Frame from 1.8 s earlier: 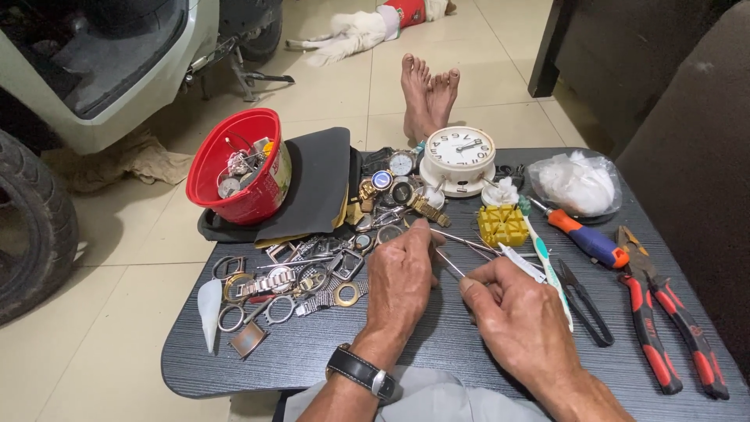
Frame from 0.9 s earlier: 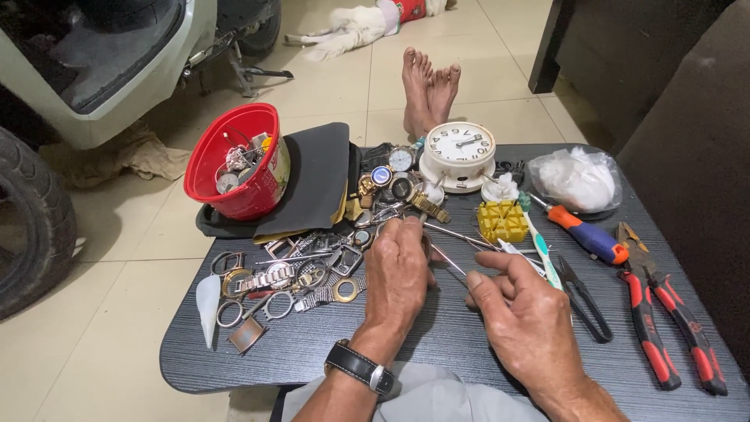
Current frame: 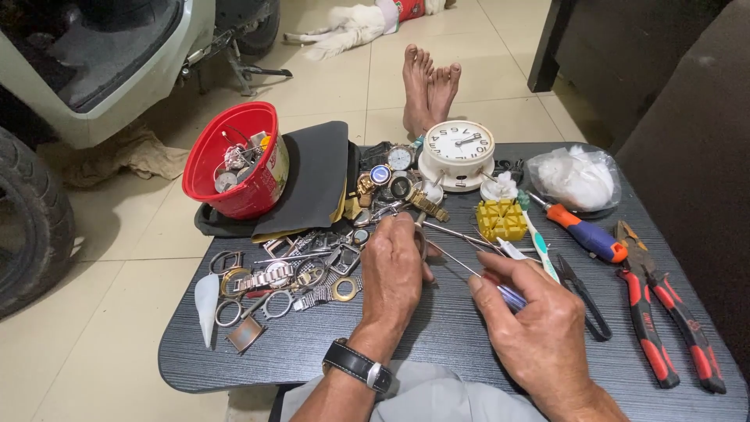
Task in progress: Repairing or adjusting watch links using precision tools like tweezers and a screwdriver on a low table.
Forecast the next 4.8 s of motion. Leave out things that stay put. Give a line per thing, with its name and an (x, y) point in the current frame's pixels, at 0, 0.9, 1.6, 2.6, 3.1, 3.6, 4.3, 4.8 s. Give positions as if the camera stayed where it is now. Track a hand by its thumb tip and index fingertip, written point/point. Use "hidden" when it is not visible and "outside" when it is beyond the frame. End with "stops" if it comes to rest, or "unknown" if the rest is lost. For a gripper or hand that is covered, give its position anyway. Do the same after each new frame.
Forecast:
small screwdriver with clear blue handle: (487, 281) (485, 282) (495, 275) (480, 277) (486, 274) (484, 275) (485, 265) (512, 260)
left hand: (404, 217)/(422, 240) (405, 216)/(424, 241) (405, 215)/(422, 238) (433, 235)/(445, 232) (438, 237)/(445, 231) (437, 238)/(444, 233) (427, 230)/(430, 221) (414, 238)/(426, 221)
right hand: (478, 290)/(483, 261) (488, 295)/(490, 274) (488, 283)/(484, 273) (470, 292)/(469, 274) (471, 286)/(476, 271) (472, 286)/(475, 275) (475, 285)/(487, 255) (503, 264)/(506, 258)

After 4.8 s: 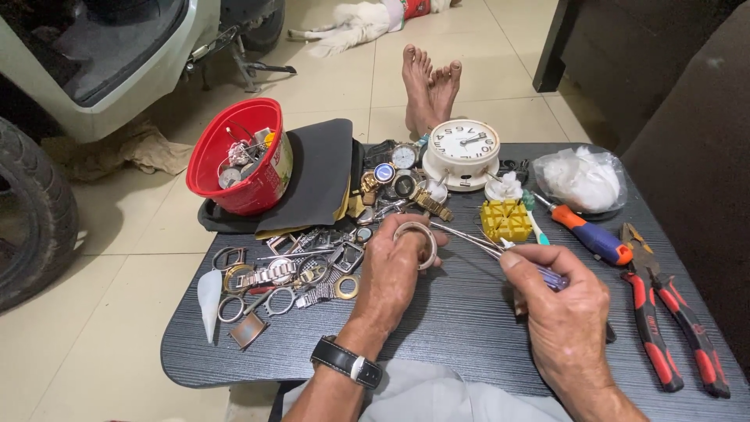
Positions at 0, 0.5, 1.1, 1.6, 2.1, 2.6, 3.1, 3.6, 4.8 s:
silver watch case ring: (415, 245) (414, 245) (416, 245) (419, 246) (418, 247) (421, 248) (423, 245) (421, 244) (433, 252)
small screwdriver with clear blue handle: (516, 260) (508, 263) (503, 266) (502, 269) (504, 269) (507, 267) (513, 265) (510, 266) (509, 272)
left hand: (417, 238)/(430, 221) (420, 236)/(432, 224) (424, 245)/(433, 225) (427, 249)/(437, 232) (428, 247)/(432, 225) (433, 245)/(442, 229) (432, 234)/(442, 222) (429, 234)/(440, 220) (443, 251)/(453, 231)
right hand: (507, 265)/(510, 258) (498, 269)/(502, 261) (493, 275)/(498, 263) (492, 279)/(497, 269) (495, 277)/(499, 268) (497, 276)/(502, 265) (504, 270)/(506, 260) (498, 272)/(501, 260) (500, 279)/(499, 265)

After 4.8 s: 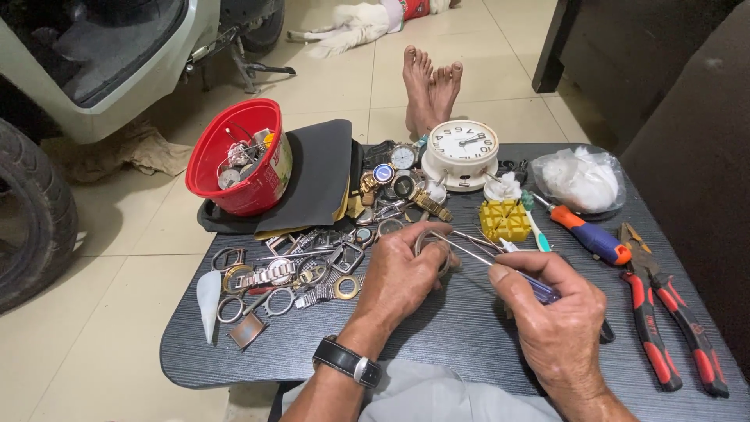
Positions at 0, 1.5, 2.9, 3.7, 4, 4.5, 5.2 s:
left hand: (443, 251)/(453, 231) (446, 251)/(452, 230) (443, 247)/(449, 229) (442, 246)/(449, 229) (439, 247)/(447, 229) (439, 246)/(450, 230) (425, 239)/(429, 235)
right hand: (500, 279)/(499, 265) (497, 279)/(499, 274) (505, 260)/(498, 270) (507, 258)/(503, 265) (510, 256)/(506, 264) (502, 261)/(501, 264) (520, 252)/(512, 259)

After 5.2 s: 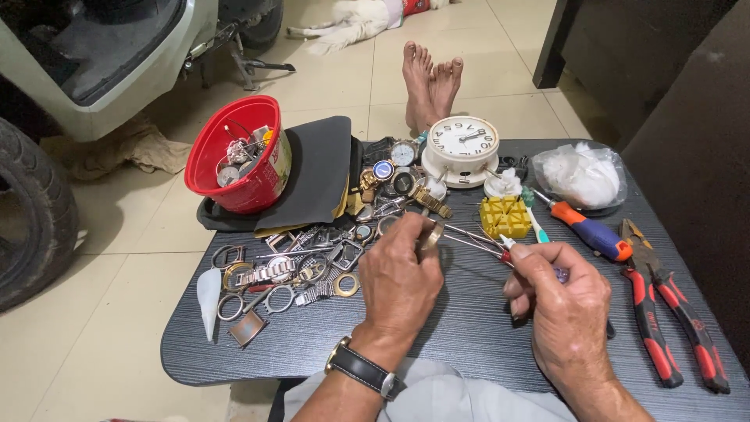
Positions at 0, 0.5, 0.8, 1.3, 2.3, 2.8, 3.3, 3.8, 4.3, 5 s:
silver watch case ring: (430, 238) (437, 239) (433, 242) (441, 250) (438, 249) (437, 249) (436, 250) (438, 253) stops
right hand: (523, 251)/(514, 258) (525, 254)/(518, 261) (528, 251)/(522, 257) (530, 257)/(531, 255) (528, 255)/(529, 253) (523, 258)/(523, 258) (519, 255)/(522, 260) (511, 271)/(517, 270) (511, 282)/(508, 276) (519, 268)/(518, 258)

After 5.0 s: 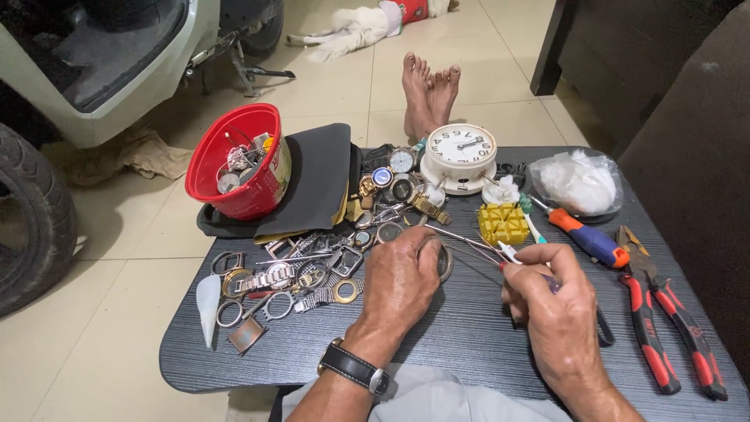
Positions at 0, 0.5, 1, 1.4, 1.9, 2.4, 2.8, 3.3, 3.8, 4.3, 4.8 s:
silver watch case ring: (435, 259) (435, 259) (435, 258) (435, 257) (436, 259) (437, 258) (437, 259) (435, 256) (422, 248) stops
small screwdriver with clear blue handle: (506, 266) (509, 269) (507, 270) (506, 273) (508, 270) (511, 270) (509, 270) (508, 268) (480, 280) stops
black-handled metal snips: (604, 327) (604, 327) (604, 327) (604, 327) (604, 327) (604, 327) (604, 327) (604, 327) (604, 327) (604, 327) (580, 282)
left hand: (431, 247)/(437, 240) (431, 247)/(438, 242) (430, 247)/(436, 245) (430, 246)/(437, 244) (432, 247)/(440, 243) (432, 245)/(439, 241) (433, 246)/(439, 241) (431, 244)/(435, 243) (417, 233)/(420, 234) (419, 235)/(423, 238) (423, 238)/(426, 240)
right hand: (515, 272)/(514, 262) (519, 276)/(515, 271) (517, 281)/(510, 273) (510, 293)/(502, 282) (516, 282)/(502, 278) (524, 270)/(509, 272) (521, 270)/(508, 273) (516, 269)/(510, 272) (478, 292)/(479, 276) (555, 286)/(564, 277) (580, 288)/(599, 270)

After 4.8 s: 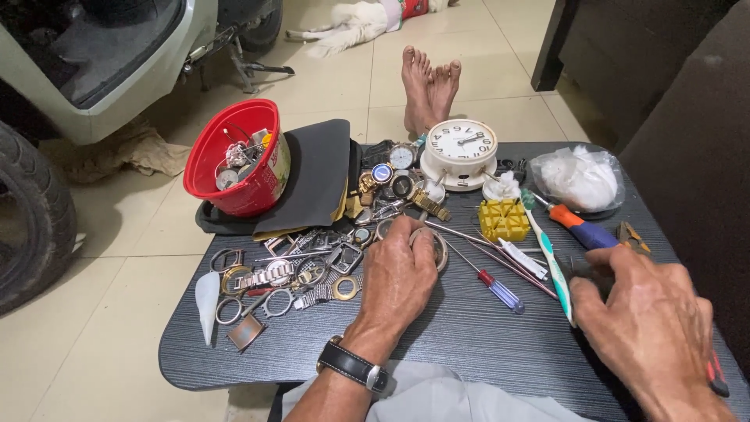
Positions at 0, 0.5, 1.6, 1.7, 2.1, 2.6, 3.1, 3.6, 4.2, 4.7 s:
silver watch case ring: (428, 250) (428, 250) (429, 250) (428, 250) (429, 250) (400, 234) (447, 260) (436, 253) stops
black-handled metal snips: (582, 279) (578, 280) (580, 279) (580, 279) (578, 269) (579, 266) (581, 266) (574, 265) (587, 251) (500, 264)
left hand: (424, 235)/(427, 237) (424, 237)/(427, 239) (428, 237)/(427, 236) (429, 238)/(428, 236) (431, 239)/(429, 238) (397, 221)/(401, 218) (443, 247)/(447, 247) (433, 242)/(437, 235) stops
right hand: (583, 285)/(602, 268) (554, 274)/(558, 282) (579, 285)/(599, 299) (580, 286)/(595, 298) (584, 278)/(598, 287) (582, 268)/(599, 269) (583, 273)/(596, 264) (574, 270)/(587, 265) (598, 259)/(610, 252) (493, 278)/(504, 255)

